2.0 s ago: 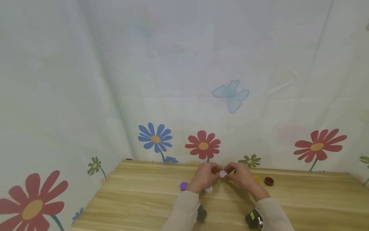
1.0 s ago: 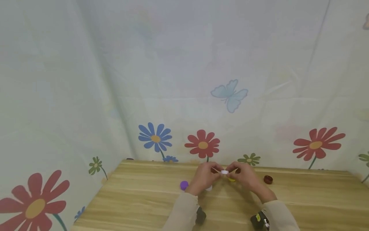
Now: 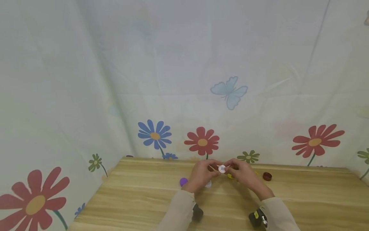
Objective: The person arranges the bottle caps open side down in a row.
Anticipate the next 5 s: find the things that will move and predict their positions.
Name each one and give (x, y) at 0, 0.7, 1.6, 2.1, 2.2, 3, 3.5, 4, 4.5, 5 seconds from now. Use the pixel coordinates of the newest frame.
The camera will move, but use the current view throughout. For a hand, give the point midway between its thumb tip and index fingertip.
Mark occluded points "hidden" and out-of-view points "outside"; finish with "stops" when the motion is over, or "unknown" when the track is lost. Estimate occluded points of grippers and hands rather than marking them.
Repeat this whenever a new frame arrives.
small white bottle cap with gray print: (222, 169) (222, 171) (221, 176) (220, 179) (220, 179) (220, 181) stops
left hand: (217, 167) (218, 170) (217, 174) (216, 178) (216, 179) (215, 180) (216, 180) (220, 173) (224, 171) (223, 172)
right hand: (220, 167) (220, 170) (218, 176) (217, 179) (217, 180) (217, 181) (218, 181) (226, 172) stops

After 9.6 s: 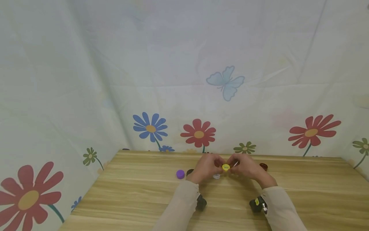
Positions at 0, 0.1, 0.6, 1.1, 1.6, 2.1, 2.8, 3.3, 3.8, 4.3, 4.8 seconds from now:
lemon-yellow bottle cap: (225, 167) (226, 168) (225, 170) (226, 172) (226, 173) stops
left hand: (220, 166) (220, 167) (220, 170) (220, 172) (221, 172) (221, 173) (223, 167) (224, 164) (229, 162) stops
right hand: (223, 168) (223, 168) (223, 171) (223, 172) (224, 173) (224, 174) (227, 167) (232, 162) (235, 162) (234, 164) (233, 160)

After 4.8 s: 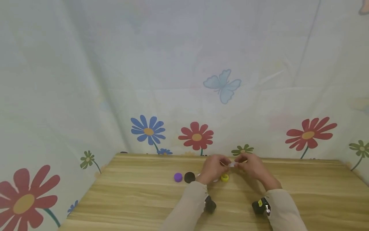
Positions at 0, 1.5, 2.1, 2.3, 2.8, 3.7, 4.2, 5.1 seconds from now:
large plain white bottle cap: (232, 164) (233, 162) (232, 162) (233, 163) (233, 165) (234, 172) (234, 174) (234, 176)
left hand: (225, 165) (226, 160) (227, 161) (227, 162) (228, 165) (228, 171) (228, 174) (228, 176)
right hand: (230, 162) (231, 159) (230, 163) (230, 164) (231, 166) (232, 173) (232, 175) (232, 176)

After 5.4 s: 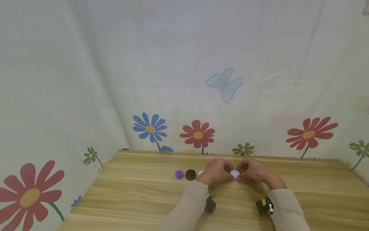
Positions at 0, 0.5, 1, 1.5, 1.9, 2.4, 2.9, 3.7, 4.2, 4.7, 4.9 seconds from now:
left hand: (228, 173) (231, 168) (235, 162) (239, 163) (241, 164) (241, 165) (239, 164) (238, 159) stops
right hand: (232, 173) (237, 164) (243, 162) (244, 163) (244, 165) (243, 166) (243, 165) (241, 160) stops

